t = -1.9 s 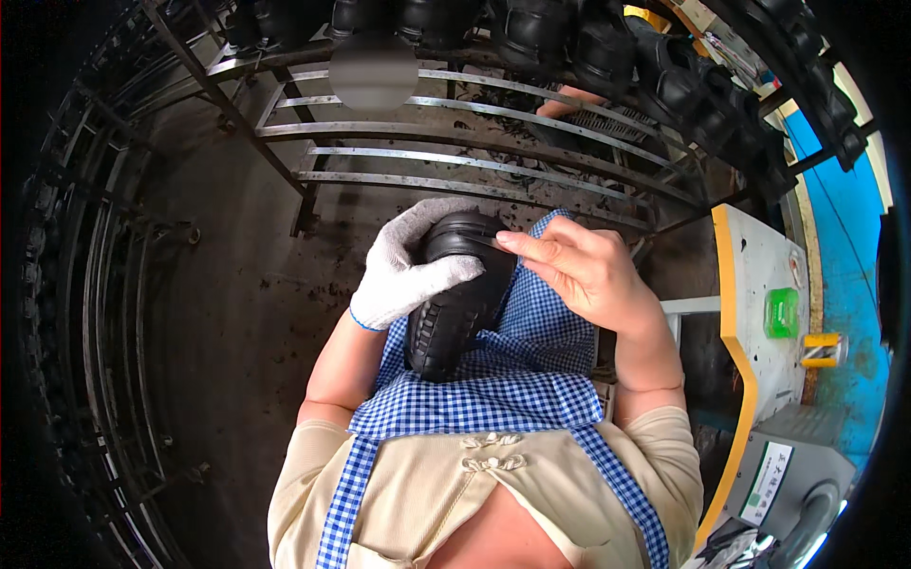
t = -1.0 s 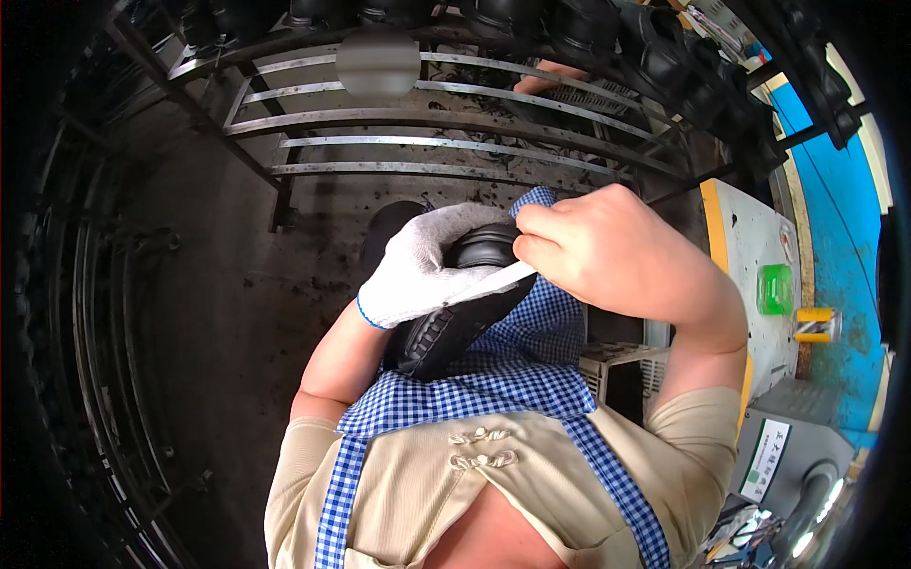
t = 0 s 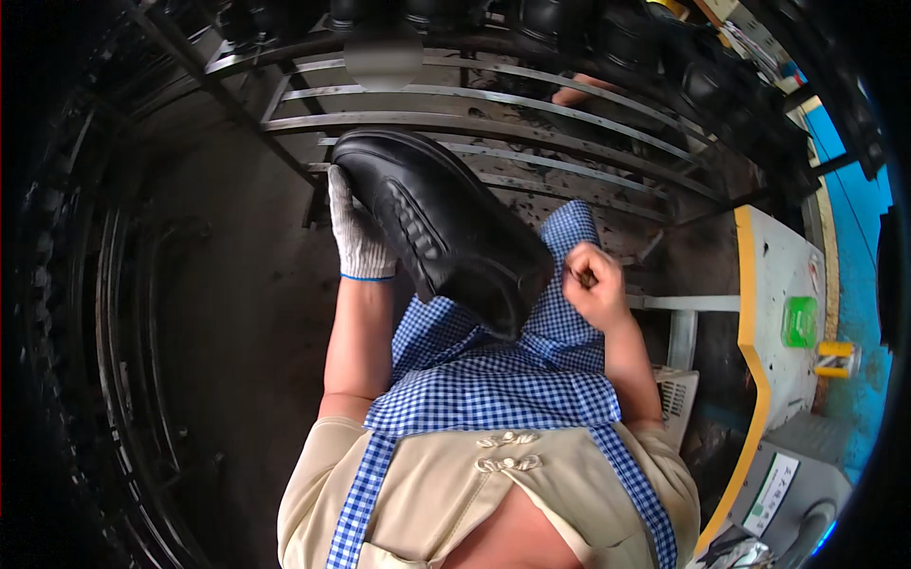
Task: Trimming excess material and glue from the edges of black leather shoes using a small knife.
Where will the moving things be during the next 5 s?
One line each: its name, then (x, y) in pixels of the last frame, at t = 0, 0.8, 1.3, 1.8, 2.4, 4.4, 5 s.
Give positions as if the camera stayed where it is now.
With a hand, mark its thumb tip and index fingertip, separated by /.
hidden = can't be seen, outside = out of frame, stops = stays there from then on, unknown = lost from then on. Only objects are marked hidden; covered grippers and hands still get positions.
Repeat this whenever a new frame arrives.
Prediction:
black leather shoe: (444, 230) (502, 218) (508, 212) (511, 228) (842, 157) hidden hidden
black leather shoe: hidden hidden hidden hidden hidden (511, 251) (481, 227)
small yellow-handled knife: (585, 277) (596, 246) (605, 233) hidden hidden (559, 245) (540, 266)
left hand: (334, 170)/(380, 149) (387, 222)/(421, 226) (389, 220)/(420, 228) (405, 212)/(412, 189) (448, 234)/(474, 187) (444, 212)/(480, 208) (483, 238)/(498, 223)
right hand: (564, 276)/(578, 277) (552, 266)/(585, 199) (565, 249)/(591, 196) (561, 283)/(586, 215) (839, 299)/(845, 276) (514, 285)/(521, 191) (540, 248)/(523, 227)

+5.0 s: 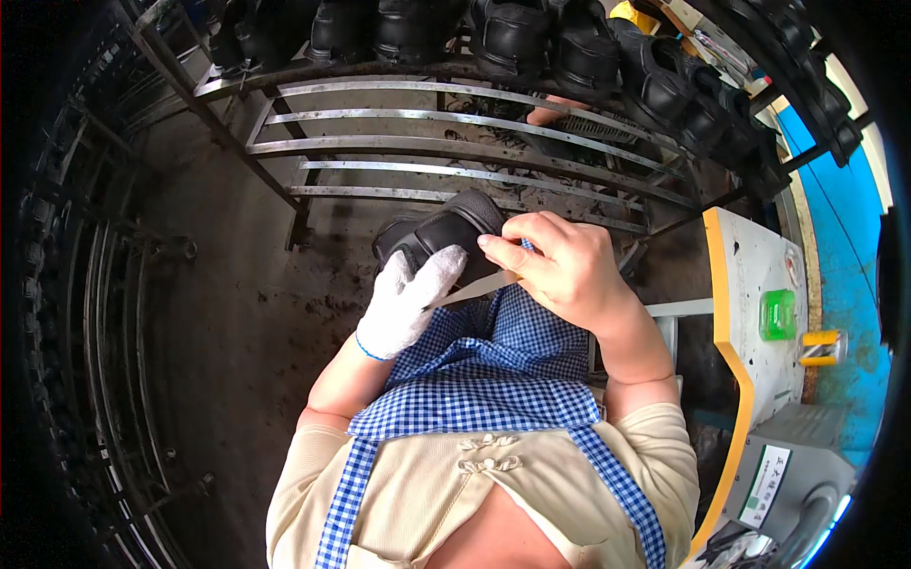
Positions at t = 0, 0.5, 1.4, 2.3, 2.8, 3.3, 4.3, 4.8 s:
black leather shoe: (444, 242) (453, 245) (395, 220) (384, 219) (401, 241) (444, 240) (449, 208) (420, 253)
small yellow-handled knife: (505, 277) (546, 251) (471, 231) (459, 231) (467, 192) (513, 242) (521, 238) (512, 268)
left hand: (452, 254)/(467, 240) (465, 263)/(477, 242) (439, 240)/(429, 214) (438, 236)/(431, 213) (460, 248)/(456, 220) (456, 261)/(462, 235) (472, 337)/(472, 299) (403, 219)/(385, 177)
right hand: (506, 261)/(487, 242) (504, 245)/(513, 235) (484, 271)/(471, 235) (468, 270)/(459, 235) (476, 233)/(468, 193) (482, 227)/(488, 215) (515, 261)/(501, 240) (509, 274)/(495, 272)

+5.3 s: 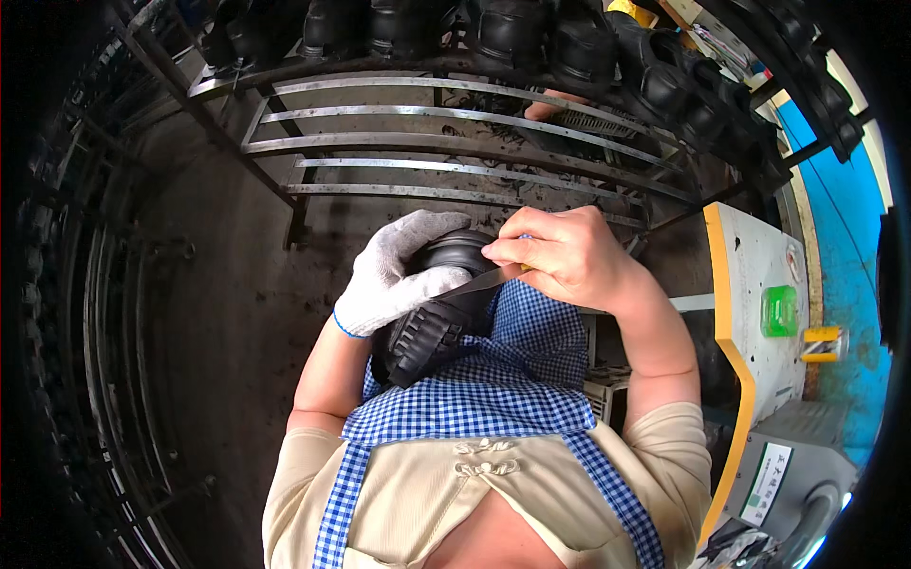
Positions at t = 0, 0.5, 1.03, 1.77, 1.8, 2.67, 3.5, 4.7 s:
black leather shoe: (438, 310) (442, 328) (448, 317) (442, 334) (443, 334) (418, 244) (518, 201) hidden
small yellow-handled knife: (512, 270) (509, 292) (532, 263) (511, 303) (513, 302) hidden (674, 226) hidden
left hand: (466, 283)/(458, 226) (487, 306)/(482, 249) (476, 294)/(472, 238) (489, 314)/(487, 260) (488, 313)/(487, 259) (318, 200)/(344, 180) (344, 228)/(365, 192) (370, 265)/(374, 253)
right hand: (512, 268)/(496, 255) (525, 288)/(528, 274) (527, 277)/(528, 262) (526, 300)/(529, 286) (527, 299)/(531, 285) (486, 317)/(507, 237) (623, 284)/(615, 224) unknown

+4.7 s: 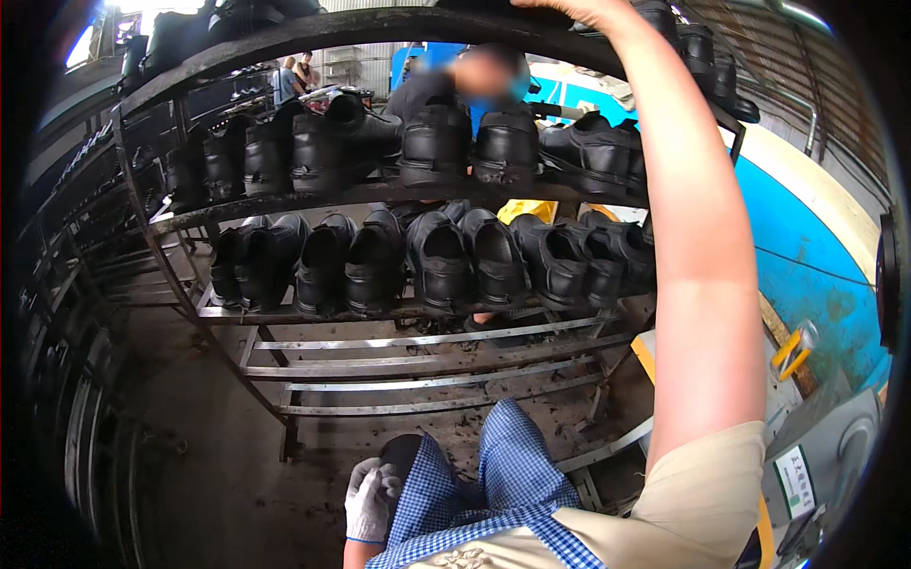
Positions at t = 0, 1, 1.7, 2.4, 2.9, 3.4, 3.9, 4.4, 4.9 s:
black leather shoe: hidden (439, 437) (415, 464) (427, 511) (435, 504) (409, 467) (407, 452) (444, 427) (452, 416)
small yellow-handled knife: hidden (479, 525) (493, 449) (481, 480) (481, 457) (509, 436) (509, 428) (510, 419) (517, 396)
left hand: (376, 470)/(376, 461) (397, 417)/(379, 389) (415, 435)/(402, 399) (469, 490)/(467, 450) (462, 475)/(462, 441) (376, 436)/(368, 397) (319, 418)/(326, 395) (371, 457)/(388, 451) (384, 461)/(402, 457)
right hand: (543, 4)/outside (470, 521)/(462, 511) (473, 466)/(464, 454) (492, 479)/(487, 463) (483, 461)/(484, 449) (483, 449)/(496, 439) (476, 497)/(485, 449) (472, 447)/(486, 388) (479, 416)/(495, 372)

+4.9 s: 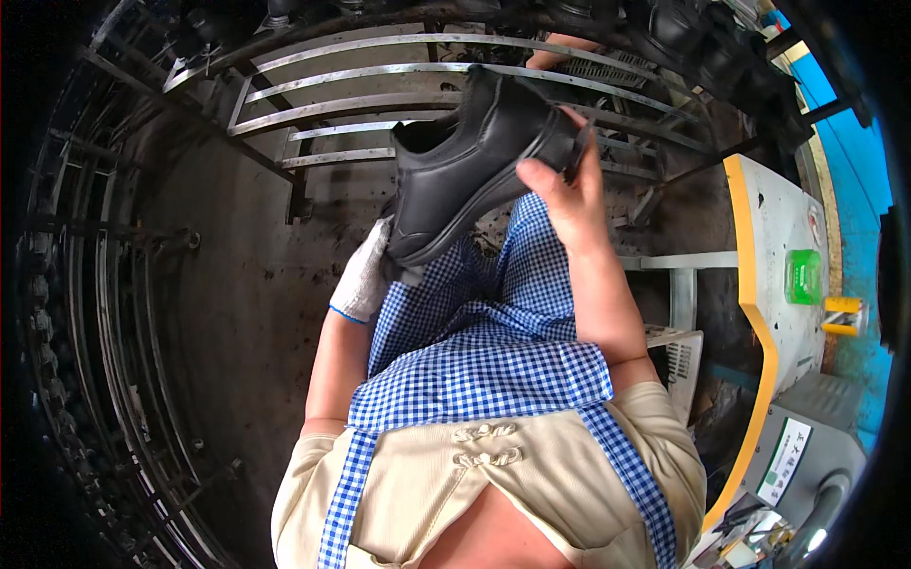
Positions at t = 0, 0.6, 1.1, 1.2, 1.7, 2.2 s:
black leather shoe: (477, 164) (444, 208) (420, 190) (419, 192) (465, 206) (392, 161)
small yellow-handled knife: (578, 154) (536, 223) (502, 238) (496, 237) (520, 221) (470, 180)
left hand: (380, 221)/(406, 215) (419, 204)/(447, 185) (471, 223)/(473, 199) (473, 222)/(475, 200) (430, 186)/(471, 183) (403, 178)/(406, 162)
right hand: (516, 167)/(551, 111) (483, 234)/(483, 154) (518, 208)/(502, 196) (514, 203)/(508, 196) (504, 187)/(519, 180) (494, 209)/(476, 177)

